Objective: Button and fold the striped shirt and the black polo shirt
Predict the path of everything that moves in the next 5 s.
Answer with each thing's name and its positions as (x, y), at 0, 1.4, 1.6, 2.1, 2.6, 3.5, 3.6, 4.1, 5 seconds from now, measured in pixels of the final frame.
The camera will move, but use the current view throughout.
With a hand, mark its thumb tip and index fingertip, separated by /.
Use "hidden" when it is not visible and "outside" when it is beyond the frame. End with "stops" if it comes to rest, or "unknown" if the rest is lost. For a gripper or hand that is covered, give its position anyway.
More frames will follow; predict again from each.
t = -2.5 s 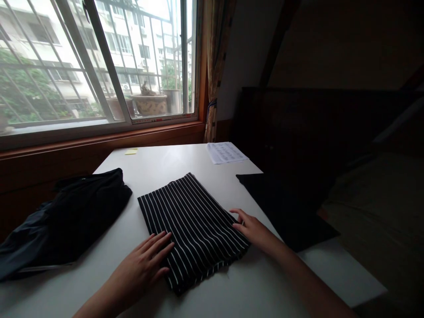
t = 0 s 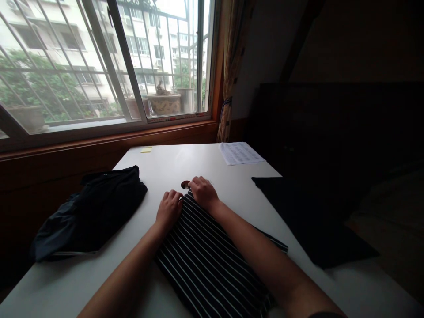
black shirt with white stripes: (209, 261) (214, 253) (209, 237) (202, 243) (207, 238) (205, 240) (206, 241) (204, 245) (216, 227)
left hand: (182, 200)/(184, 197) (201, 205)/(205, 195) (190, 202)/(192, 193) (199, 211)/(201, 197) (192, 211)/(191, 196) (181, 224)/(178, 206) (177, 229)/(174, 210) (164, 257)/(170, 234) (149, 247)/(169, 236)
right hand: (192, 189)/(188, 188) (246, 260)/(237, 232) (243, 231)/(238, 213) (212, 211)/(211, 196) (239, 195)/(236, 187) (244, 246)/(236, 223) (250, 239)/(242, 219) (214, 207)/(207, 196) (248, 204)/(244, 198)

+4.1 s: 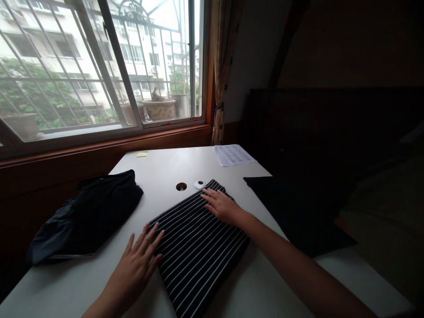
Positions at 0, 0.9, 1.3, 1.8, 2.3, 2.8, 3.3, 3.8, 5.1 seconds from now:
black shirt with white stripes: (197, 242) (209, 225) (216, 245) (212, 246) (244, 254) (287, 224) (290, 210) (291, 210) (297, 214)
left hand: (159, 255)/(165, 233) (144, 246)/(164, 236) (147, 238)/(149, 224) (163, 231)/(154, 232) (189, 218)/(183, 220) (238, 183)/(233, 181) (249, 182)/(244, 179) (274, 225)/(271, 212) (257, 189)/(247, 183)
right hand: (206, 206)/(200, 196) (239, 203)/(236, 197) (256, 233)/(250, 222) (211, 203)/(211, 201) (247, 216)/(238, 206) (296, 189)/(291, 182) (300, 187)/(298, 184) (310, 212)/(308, 203) (307, 198)/(304, 196)

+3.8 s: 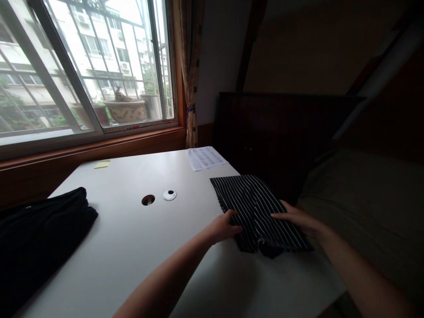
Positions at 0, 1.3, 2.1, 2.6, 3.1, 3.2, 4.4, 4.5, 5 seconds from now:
black shirt with white stripes: (257, 212) (263, 213) (258, 220) (255, 224) (258, 223) (258, 223) (258, 226) (257, 225) (254, 224)
left hand: (241, 231)/(239, 216) (227, 193)/(218, 188) (227, 207)/(215, 188) (212, 197)/(205, 186) unknown
right hand: (272, 212)/(271, 201) (270, 197)/(268, 194) (260, 202)/(259, 197) (258, 192)/(259, 196) (262, 192)/(262, 193) (267, 201)/(265, 196) (239, 201)/(236, 191) (233, 199)/(231, 190) (231, 187)/(232, 180)

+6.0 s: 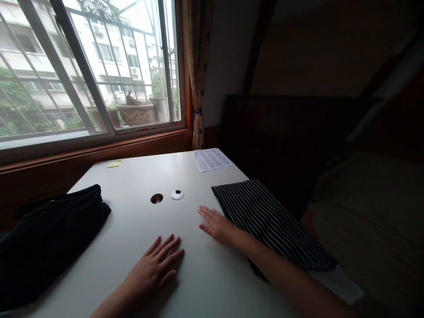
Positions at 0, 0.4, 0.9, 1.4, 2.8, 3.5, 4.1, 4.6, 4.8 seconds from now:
right hand: (201, 225)/(199, 209) (229, 208)/(233, 197) (219, 229)/(216, 209) (265, 226)/(268, 212) (222, 185)/(223, 180) (231, 187)/(231, 181) (222, 201)/(221, 188) (225, 235)/(229, 216) (220, 242)/(222, 220)

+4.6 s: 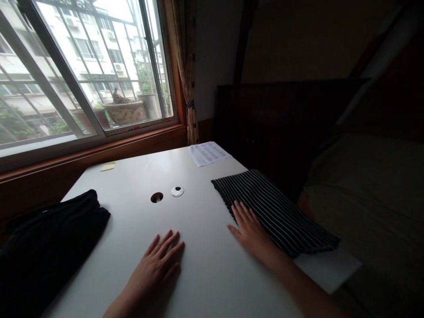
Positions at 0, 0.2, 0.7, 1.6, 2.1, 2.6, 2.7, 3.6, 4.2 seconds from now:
right hand: (229, 226)/(231, 207) (224, 233)/(224, 212) (244, 195)/(247, 186) (269, 222)/(269, 207) (263, 241)/(261, 241) (267, 246)/(259, 247) (267, 250)/(258, 250) (214, 218)/(214, 202) (209, 189)/(214, 179)

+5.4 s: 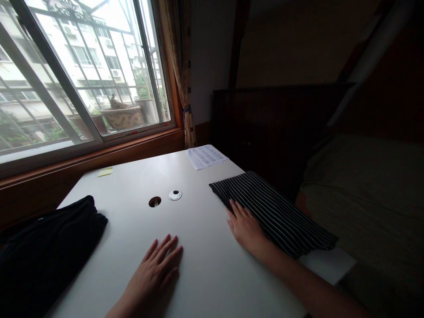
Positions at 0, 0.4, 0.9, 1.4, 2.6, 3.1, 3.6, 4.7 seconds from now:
black polo shirt: (54, 247) (54, 247) (54, 247) (54, 247) (42, 261) (50, 253) (140, 246) (156, 262)
left hand: (175, 268)/(183, 248) (174, 269)/(182, 248) (174, 268)/(182, 247) (175, 268)/(182, 248) (25, 257)/(12, 247) (60, 244)/(56, 245) (203, 305)/(199, 303) outside
right hand: (229, 220)/(227, 208) (231, 233)/(225, 219) (235, 230)/(229, 213) (224, 221)/(225, 204) (194, 234)/(191, 219) (194, 234)/(192, 220) (200, 222)/(194, 214) (170, 211)/(165, 215)

